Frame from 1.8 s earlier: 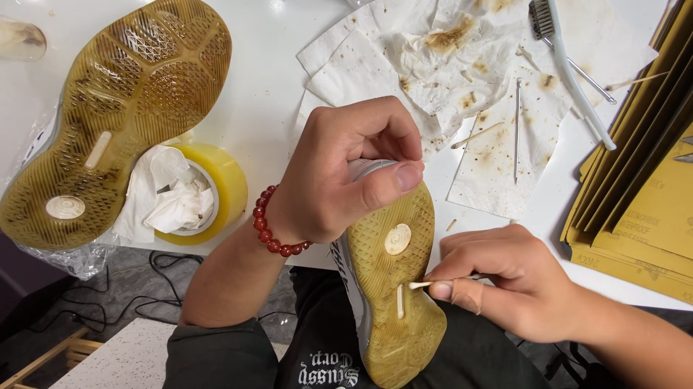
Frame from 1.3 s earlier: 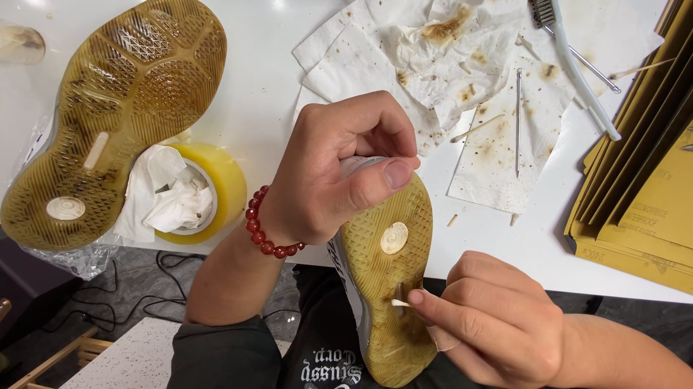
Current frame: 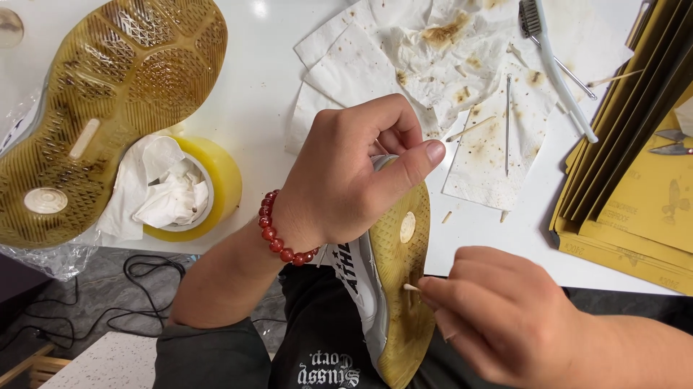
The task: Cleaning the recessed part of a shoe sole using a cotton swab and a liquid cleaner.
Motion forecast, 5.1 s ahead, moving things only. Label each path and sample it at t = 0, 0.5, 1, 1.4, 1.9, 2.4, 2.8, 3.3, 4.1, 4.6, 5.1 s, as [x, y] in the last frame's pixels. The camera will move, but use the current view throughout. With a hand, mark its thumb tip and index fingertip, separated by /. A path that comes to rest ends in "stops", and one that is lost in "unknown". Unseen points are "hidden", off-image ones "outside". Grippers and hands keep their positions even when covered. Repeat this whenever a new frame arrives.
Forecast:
wooden cotton swab: [418, 290] [415, 291] [410, 285] [414, 287] [412, 281] [406, 293] [435, 279] [421, 298] [433, 288] [418, 289] [439, 265]
left hand: [438, 152]/[414, 160] [442, 153]/[415, 163] [445, 149]/[413, 157] [441, 151]/[409, 156] [441, 151]/[404, 162] [428, 154]/[399, 157] [421, 160]/[400, 162] [418, 156]/[402, 161] [406, 165]/[397, 160] [405, 169]/[404, 163] [393, 163]/[400, 155]
right hand: [441, 311]/[427, 285] [437, 296]/[423, 274] [431, 303]/[418, 282] [421, 294]/[415, 298] [444, 299]/[430, 275] [419, 305]/[407, 301] [444, 286]/[438, 296] [419, 299]/[427, 291] [434, 289]/[433, 278] [419, 293]/[423, 266] [441, 264]/[446, 240]

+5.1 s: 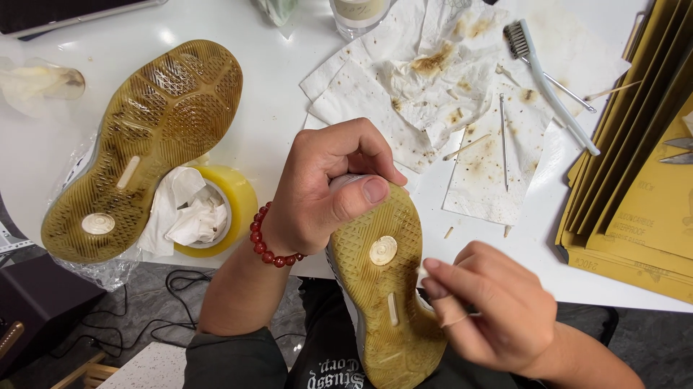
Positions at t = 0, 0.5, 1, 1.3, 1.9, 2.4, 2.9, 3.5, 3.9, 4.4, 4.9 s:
white sneaker with amber sole: [381, 281] [379, 275] [392, 273] [385, 276] [386, 278] [384, 279] [389, 284] [392, 284] [394, 280] [391, 281] [388, 287]
wooden cotton swab: [429, 279] [439, 259] [416, 271] [411, 271] [414, 273] [414, 271] [419, 277] [419, 269] [427, 288] [414, 282] [412, 279]
left hand: [376, 185]/[386, 177] [380, 195]/[386, 182] [399, 222]/[400, 180] [405, 223]/[398, 183] [415, 204]/[397, 191] [410, 197]/[391, 190] [412, 209]/[388, 197] [415, 204]/[387, 197] [399, 200]/[383, 192] [403, 204]/[382, 201] [412, 207]/[386, 198]
right hand: [432, 278]/[434, 255] [442, 268]/[436, 248] [422, 277]/[422, 263] [427, 286]/[420, 269] [431, 282]/[422, 275] [456, 286]/[444, 258] [425, 285]/[428, 297] [463, 302]/[438, 256] [438, 304]/[433, 285] [432, 311]/[443, 297] [421, 291]/[425, 295]

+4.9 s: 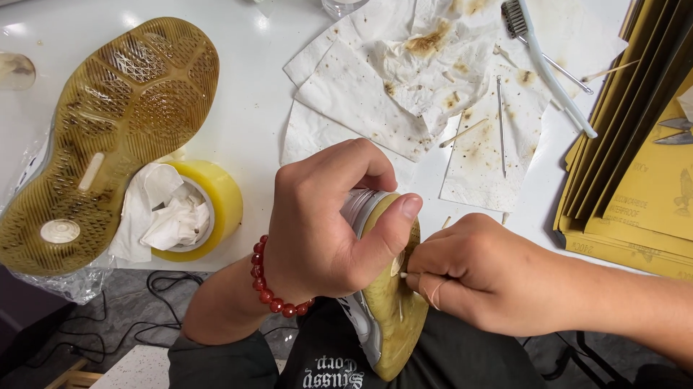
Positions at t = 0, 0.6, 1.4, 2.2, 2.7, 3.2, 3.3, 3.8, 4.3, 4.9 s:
white sneaker with amber sole: [386, 292] [397, 285] [389, 297] [403, 283] [397, 283] [392, 286] [393, 286] [387, 291] stops
wooden cotton swab: [409, 276] [431, 280] hidden [441, 282] [417, 293] [408, 288] [408, 282] [411, 281] [408, 282] [404, 270]
left hand: [409, 203]/[379, 193] [397, 204]/[380, 189] [416, 202]/[386, 196] [389, 202]/[383, 177] [386, 207]/[380, 183] [398, 203]/[379, 192] [402, 204]/[380, 193] [400, 198]/[379, 189] [407, 197]/[374, 190] [410, 195]/[376, 191]
right hand: [420, 288]/[423, 292] [433, 288]/[435, 296] [441, 317]/[449, 298] [443, 287]/[435, 249] [422, 297]/[423, 279] [416, 288]/[420, 281] [431, 310]/[418, 282] [424, 302]/[420, 281] [416, 297]/[411, 289] [442, 288]/[425, 257]

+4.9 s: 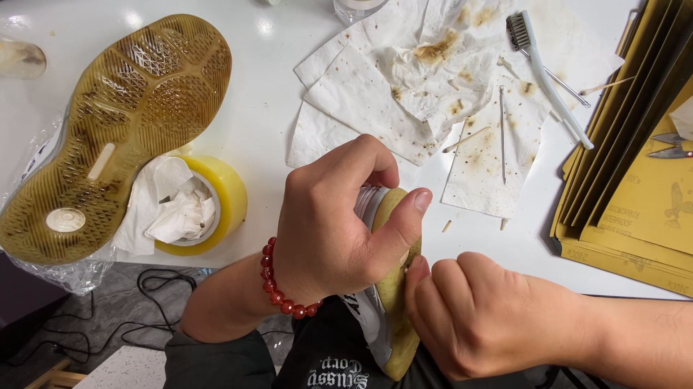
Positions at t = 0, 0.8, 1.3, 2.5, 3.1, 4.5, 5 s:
white sneaker with amber sole: [390, 292] [394, 288] [408, 282] [406, 284] [404, 289] stops
wooden cotton swab: [408, 270] [405, 279] [435, 291] [434, 294] [417, 296] [412, 296] [407, 299]
left hand: [419, 196]/[385, 190] [411, 202]/[381, 194] [405, 198]/[381, 192] [392, 215]/[380, 198] [381, 173]/[395, 182] [373, 175]/[394, 192] [389, 181]/[390, 201]
right hand: [445, 290]/[430, 258] [446, 322]/[419, 271] [432, 293]/[435, 280] [434, 299]/[438, 292] [433, 310]/[419, 277] [421, 314]/[416, 288] [415, 313]/[417, 304]

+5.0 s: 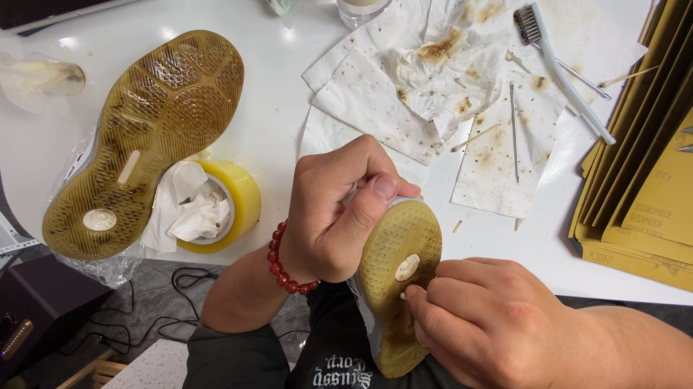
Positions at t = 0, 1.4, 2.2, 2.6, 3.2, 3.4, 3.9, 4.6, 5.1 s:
white sneaker with amber sole: [394, 287] [401, 282] [396, 287] [407, 311] [399, 315] [398, 315] [394, 296] [384, 284] [373, 282]
wooden cotton swab: [405, 297] [414, 293] [441, 273] [441, 211] [430, 223] [431, 223] [430, 196] outside outside
left hand: [383, 180]/[387, 199] [381, 170]/[391, 189] [375, 176]/[383, 185] [423, 233]/[423, 205] [418, 233]/[414, 230] [414, 234]/[411, 233] [404, 204]/[403, 196] [371, 129]/[379, 121] [372, 124]/[378, 129]
right hand: [413, 312]/[414, 302] [431, 307]/[418, 283] [447, 280]/[437, 262] [446, 225]/[448, 200] [453, 234]/[439, 217] [451, 239]/[434, 215] [453, 211]/[446, 199] outside outside

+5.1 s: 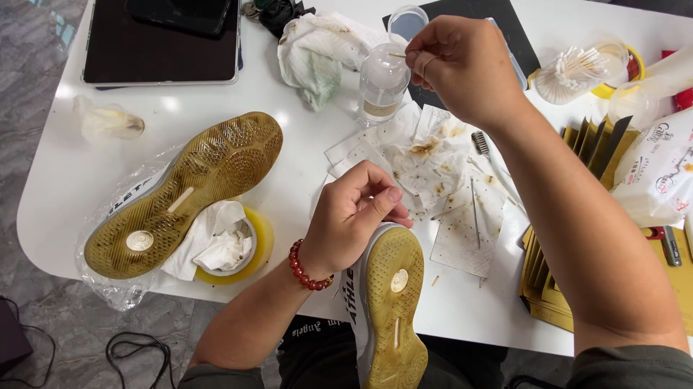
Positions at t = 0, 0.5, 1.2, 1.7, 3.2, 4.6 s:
white sneaker with amber sole: [388, 307] [391, 309] [390, 309] [387, 309] [402, 306] [404, 300]
wooden cotton swab: [406, 56] [411, 40] [405, 41] [435, 40] [455, 321] [416, 328]
left hand: [394, 191]/[395, 196] [400, 195]/[398, 200] [400, 198]/[398, 203] [401, 200]/[399, 204] [404, 245]/[419, 230] [409, 250]/[415, 243]
right hand: [414, 55]/[411, 55] [429, 38]/[416, 34] [406, 68]/[397, 49] [444, 50]/[435, 26] [460, 330]/[458, 316] [406, 332]/[420, 317]

